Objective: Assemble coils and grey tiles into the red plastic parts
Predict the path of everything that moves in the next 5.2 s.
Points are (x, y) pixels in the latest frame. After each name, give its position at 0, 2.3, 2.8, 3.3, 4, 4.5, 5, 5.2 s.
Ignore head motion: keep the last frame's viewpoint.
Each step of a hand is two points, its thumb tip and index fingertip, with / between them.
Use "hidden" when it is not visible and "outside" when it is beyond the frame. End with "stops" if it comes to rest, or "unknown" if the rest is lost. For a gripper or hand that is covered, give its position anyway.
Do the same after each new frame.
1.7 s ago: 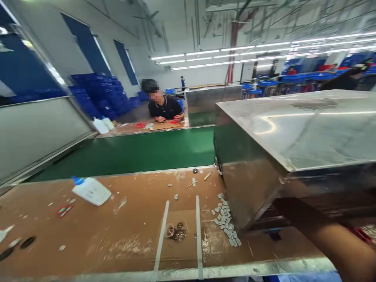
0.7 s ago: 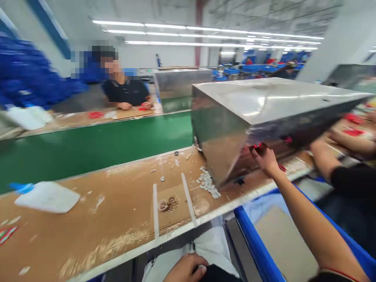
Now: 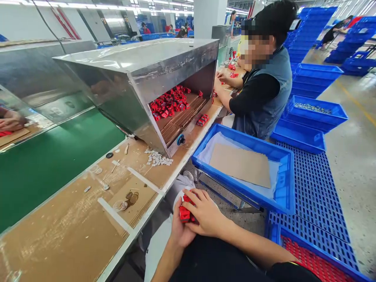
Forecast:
bunch of red plastic parts: (187, 210) (51, 254) (60, 251) (74, 239) (43, 261) stops
cardboard sheet: (240, 164) hidden outside outside outside outside outside hidden
red plastic part: hidden hidden hidden hidden hidden (78, 248) (102, 234) (109, 233)
left hand: (182, 196)/(194, 194) (64, 242)/(52, 242) (76, 248)/(57, 241) (92, 232)/(70, 232) (69, 258)/(67, 248) (79, 246)/(76, 239) (106, 224)/(102, 224) (115, 225)/(111, 225)

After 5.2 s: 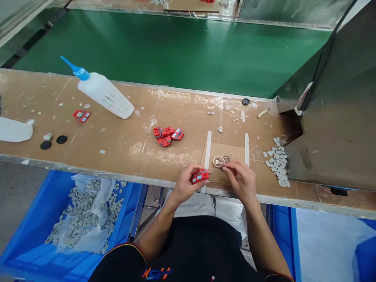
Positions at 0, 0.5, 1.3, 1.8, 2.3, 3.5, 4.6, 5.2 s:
red plastic part: (200, 177) (204, 175) (206, 175) (206, 176) (206, 177) (206, 181) (206, 184) (209, 183)
thin wooden glue stick: hidden (221, 162) (215, 170) (211, 172) (216, 169) hidden hidden hidden
left hand: (208, 181)/(203, 171) (208, 178)/(207, 172) (209, 177)/(209, 172) (208, 178)/(210, 172) (207, 179)/(210, 173) (206, 184)/(209, 171) (205, 184)/(208, 180) (205, 184)/(206, 185)
right hand: (224, 167)/(220, 167) (222, 161)/(217, 161) (223, 171)/(219, 170) (216, 174)/(211, 175) (225, 169)/(220, 169) (258, 174)/(253, 172) (209, 188)/(207, 177) (208, 187)/(205, 179)

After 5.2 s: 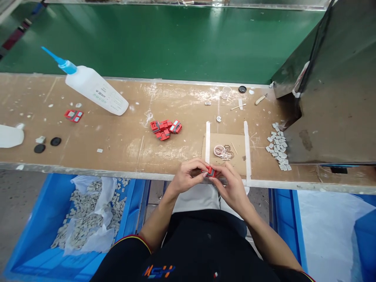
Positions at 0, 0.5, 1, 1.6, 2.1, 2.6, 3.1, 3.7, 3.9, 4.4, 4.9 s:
red plastic part: (211, 172) (208, 169) (208, 172) (346, 199) hidden hidden hidden hidden hidden hidden hidden
red plastic part: hidden hidden hidden hidden (181, 151) (191, 149) (195, 156) (204, 162) (208, 164) stops
thin wooden glue stick: hidden hidden hidden hidden hidden hidden (221, 149) (227, 149) (229, 153) (213, 160) (214, 160)
left hand: (208, 173)/(209, 174) (211, 176)/(211, 167) (212, 178)/(214, 172) (187, 128)/(178, 129) (190, 152)/(184, 145) (193, 147)/(194, 136) (200, 163)/(196, 149) (209, 168)/(207, 156) (211, 169)/(209, 160) stops
right hand: (211, 176)/(207, 168) (213, 174)/(210, 166) (212, 174)/(212, 178) (354, 201)/(344, 203) unknown

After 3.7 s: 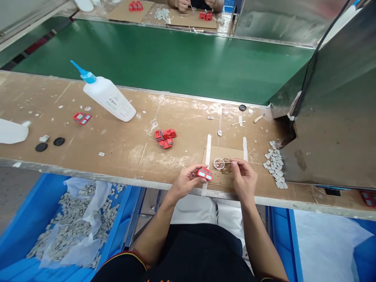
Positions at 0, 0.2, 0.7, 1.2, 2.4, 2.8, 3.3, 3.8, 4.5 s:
red plastic part: (204, 174) (207, 176) (207, 176) (207, 177) (207, 178) (210, 185) (210, 189) (208, 188) (213, 185)
thin wooden glue stick: (226, 163) (228, 167) (213, 173) (214, 173) hidden hidden hidden hidden hidden
left hand: (208, 181)/(207, 168) (210, 181)/(209, 172) (209, 181)/(209, 174) (209, 182)/(209, 175) (209, 184)/(210, 176) (209, 189)/(212, 178) (207, 190)/(213, 185) (206, 189)/(211, 185) (209, 186)/(209, 186)
right hand: (233, 161)/(229, 161) (235, 167)/(231, 166) (220, 174)/(215, 173) (220, 174)/(214, 175) (261, 167)/(256, 168) (242, 179)/(241, 182) (216, 183)/(214, 187) (215, 189)/(208, 188) (209, 189)/(209, 181)

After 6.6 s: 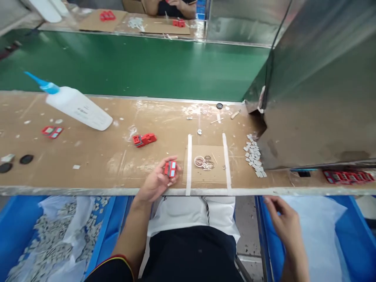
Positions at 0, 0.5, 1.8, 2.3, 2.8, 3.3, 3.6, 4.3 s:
red plastic part: (170, 169) (173, 175) (185, 178) (185, 178) (185, 179) (186, 181) (188, 185) (186, 188)
thin wooden glue stick: hidden (202, 162) (189, 175) (204, 165) hidden hidden hidden hidden
left hand: (170, 173)/(176, 158) (182, 182)/(174, 170) (190, 181)/(189, 175) (190, 182)/(189, 175) (188, 182)/(189, 175) (188, 184)/(191, 170) (187, 188)/(190, 177) (188, 190)/(190, 184)
right hand: (265, 197)/(265, 199) (204, 164)/(202, 165) (192, 174)/(185, 177) (203, 165)/(199, 166) (245, 154)/(242, 152) (251, 155)/(244, 154) (221, 173)/(217, 172) (189, 181)/(188, 185)

